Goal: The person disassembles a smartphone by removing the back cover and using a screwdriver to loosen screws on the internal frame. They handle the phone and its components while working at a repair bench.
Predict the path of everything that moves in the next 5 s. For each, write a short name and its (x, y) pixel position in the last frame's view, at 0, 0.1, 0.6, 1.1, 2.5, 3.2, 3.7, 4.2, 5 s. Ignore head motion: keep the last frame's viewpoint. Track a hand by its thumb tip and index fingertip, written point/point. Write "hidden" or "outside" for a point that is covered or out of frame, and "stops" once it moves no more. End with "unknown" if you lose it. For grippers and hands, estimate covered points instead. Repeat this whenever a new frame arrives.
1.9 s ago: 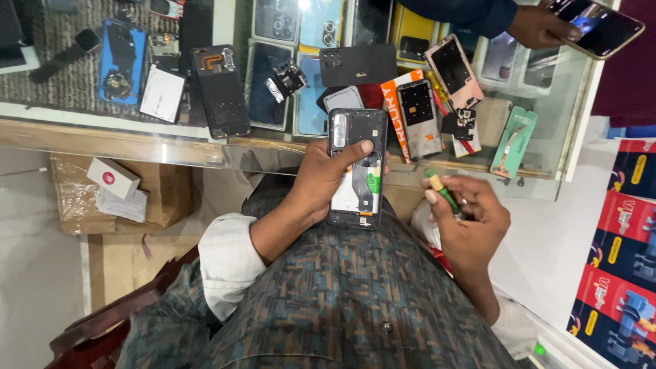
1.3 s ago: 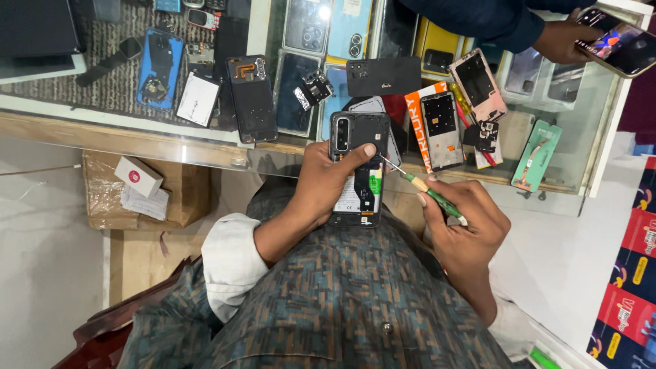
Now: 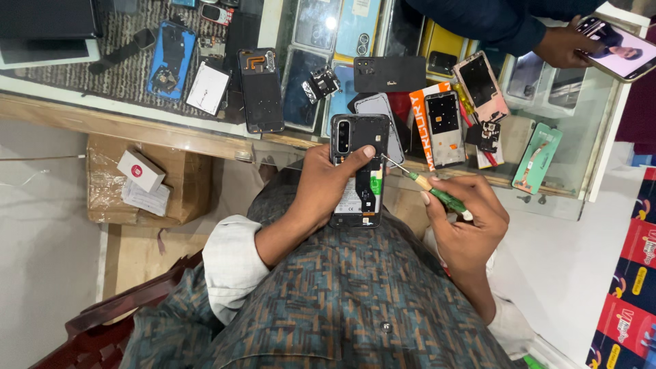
black smartphone with exposed battery: (359, 171) (359, 171) (360, 173) (355, 175) (361, 174) (349, 163) (337, 156) (341, 152) (350, 157)
green-handled screwdriver: (429, 189) (430, 189) (431, 190) (436, 199) (421, 205) (413, 193) (398, 184) (401, 184) (408, 184)
left hand: (371, 151)/(375, 157) (371, 151)/(376, 157) (376, 158)/(376, 160) (375, 160)/(372, 156) (374, 174)/(367, 172) (361, 164)/(350, 163) (349, 158)/(336, 160) (352, 156)/(337, 159) (361, 160)/(352, 155)
right hand: (425, 192)/(437, 175) (425, 193)/(435, 176) (426, 193)/(434, 178) (431, 199)/(440, 187) (419, 210)/(427, 196) (407, 183)/(415, 181) (394, 179)/(402, 179) (399, 179)/(401, 177) (397, 183)/(403, 173)

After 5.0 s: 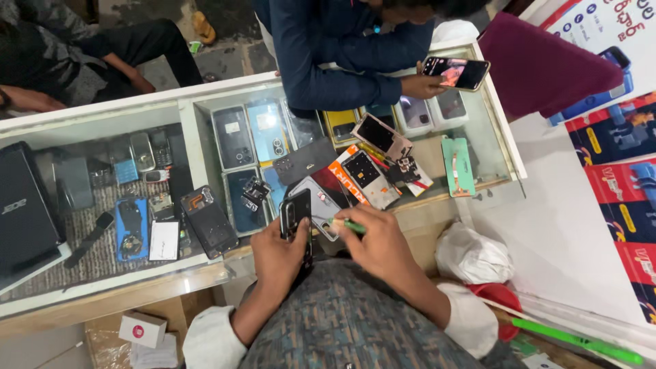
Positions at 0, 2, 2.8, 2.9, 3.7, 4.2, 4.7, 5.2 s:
black smartphone with exposed battery: (297, 222) (393, 356) outside outside outside (374, 333) (313, 317) (269, 309)
green-handled screwdriver: (346, 223) hidden outside outside outside (436, 308) (355, 222) (313, 214)
left hand: (306, 221)/(299, 220) (407, 341)/(404, 338) outside outside outside/(398, 367) (287, 335)/(348, 330) (293, 289)/(317, 273) (187, 312)/(245, 249)
right hand: (336, 226)/(339, 216) outside outside outside outside (422, 303)/(415, 304) (330, 225)/(330, 223) (308, 216)/(302, 211)

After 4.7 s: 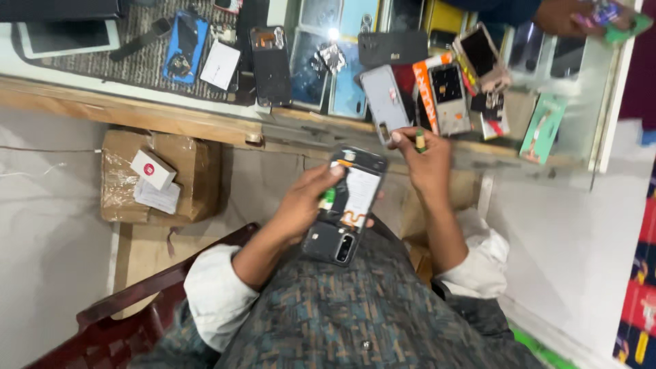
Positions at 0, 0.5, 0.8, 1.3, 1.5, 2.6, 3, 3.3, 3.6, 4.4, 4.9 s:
black smartphone with exposed battery: (345, 206) (315, 171) (318, 143) (334, 133) (339, 137) (341, 136) (333, 110) (330, 90) (330, 87) (325, 88) (326, 94)
green-handled screwdriver: (420, 140) (372, 121) (385, 115) (423, 74) (408, 69) (410, 56) (417, 116) (399, 108) (397, 104) (388, 96) (384, 102)
left hand: (339, 169)/(364, 169) (236, 134)/(315, 102) (267, 72)/(331, 67) (308, 50)/(369, 66) (315, 56)/(373, 65) (333, 63)/(379, 52) (347, 74)/(363, 60) (348, 74)/(355, 49) (348, 73)/(353, 45) (341, 80)/(340, 55) (340, 85)/(341, 66)
right hand: (394, 132)/(391, 133) (365, 121)/(363, 112) (380, 116)/(377, 105) (389, 81)/(392, 78) (378, 87)/(372, 75) (391, 66)/(380, 65) (407, 113)/(419, 91) (392, 113)/(403, 88) (393, 114)/(403, 85) (386, 91)/(395, 85) (387, 91)/(393, 99)

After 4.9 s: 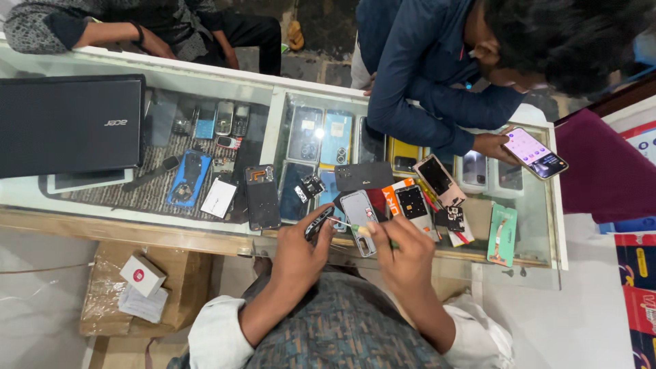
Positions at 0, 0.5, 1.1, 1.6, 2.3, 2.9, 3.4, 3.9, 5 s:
black smartphone with exposed battery: (319, 228) (324, 226) (324, 228) (297, 250) (311, 278) (320, 282) (329, 284) (333, 284) (338, 246)
green-handled screwdriver: (369, 233) (377, 231) (372, 239) (424, 232) (373, 244) (383, 225) (367, 227) (379, 218) (384, 254)
left hand: (331, 221)/(331, 203) (336, 225)/(334, 208) (335, 224)/(336, 208) (284, 199)/(307, 196) (288, 230)/(331, 223) (281, 224)/(336, 209) (297, 230)/(350, 211) (307, 230)/(360, 208) (347, 222)/(358, 205)
right hand: (370, 224)/(376, 230) (370, 228)/(377, 230) (368, 240)/(373, 231) (422, 237)/(420, 219) (362, 243)/(364, 236) (366, 221)/(369, 221) (348, 233)/(344, 227) (353, 235)/(354, 231) (380, 259)/(392, 244)

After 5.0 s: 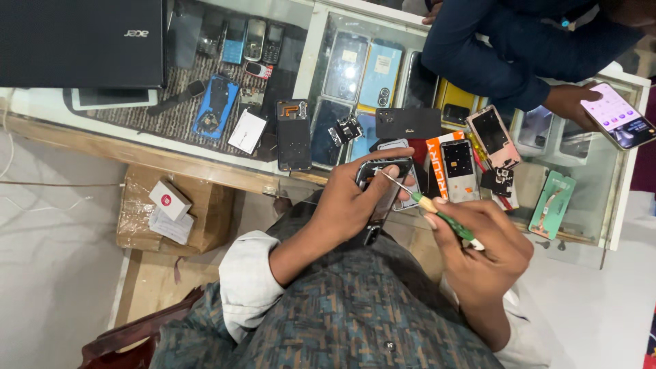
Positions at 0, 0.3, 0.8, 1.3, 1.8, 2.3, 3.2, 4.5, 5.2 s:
black smartphone with exposed battery: (381, 195) (378, 175) (373, 169) (380, 165) (393, 171) (398, 178) (366, 171) (364, 207) (381, 213)
green-handled screwdriver: (435, 210) (432, 207) (431, 194) (439, 190) (444, 193) (446, 202) (410, 188) (450, 149) (436, 190)
left hand: (396, 169)/(410, 152) (392, 168)/(404, 140) (385, 169)/(390, 142) (387, 166)/(392, 145) (401, 173)/(407, 155) (411, 176)/(416, 157) (376, 170)/(380, 151) (321, 133)/(400, 145) (359, 150)/(413, 152)
right hand: (428, 215)/(446, 200) (427, 208)/(442, 193) (426, 196)/(438, 185) (436, 180)/(442, 180) (448, 183)/(454, 192) (443, 195)/(448, 204) (416, 184)/(415, 188) (433, 152)/(430, 155) (419, 179)/(428, 173)

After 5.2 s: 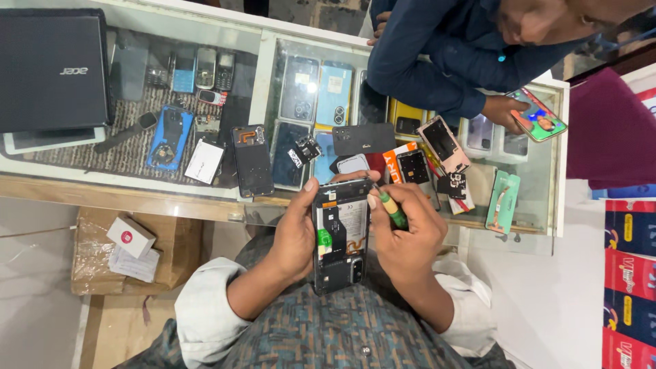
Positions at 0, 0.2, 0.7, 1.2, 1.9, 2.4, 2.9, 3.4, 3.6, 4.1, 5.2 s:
black smartphone with exposed battery: (341, 235) (344, 236) (345, 227) (333, 211) (334, 212) (332, 216) (322, 221) (320, 224) (321, 223) (324, 221) (314, 223)
green-handled screwdriver: (391, 207) (401, 201) (408, 189) (410, 211) (406, 204) (399, 194) (390, 188) (388, 190) (391, 190) (388, 191) (378, 189)
left hand: (313, 176)/(366, 172) (318, 178)/(373, 178) (324, 157)/(383, 168) (310, 151)/(364, 147) (315, 157)/(365, 153) (320, 162)/(362, 158) (307, 167)/(350, 162) (302, 170)/(345, 165) (303, 169)/(346, 165) (311, 167)/(351, 165) (298, 168)/(337, 165)
right hand: (374, 198)/(382, 191) (375, 199)/(382, 192) (392, 187)/(392, 182) (407, 215)/(415, 199) (402, 208)/(410, 192) (391, 204)/(405, 192) (380, 189)/(399, 183) (377, 189)/(394, 184) (379, 191)/(396, 185) (382, 190)/(397, 187) (369, 193)/(377, 183)

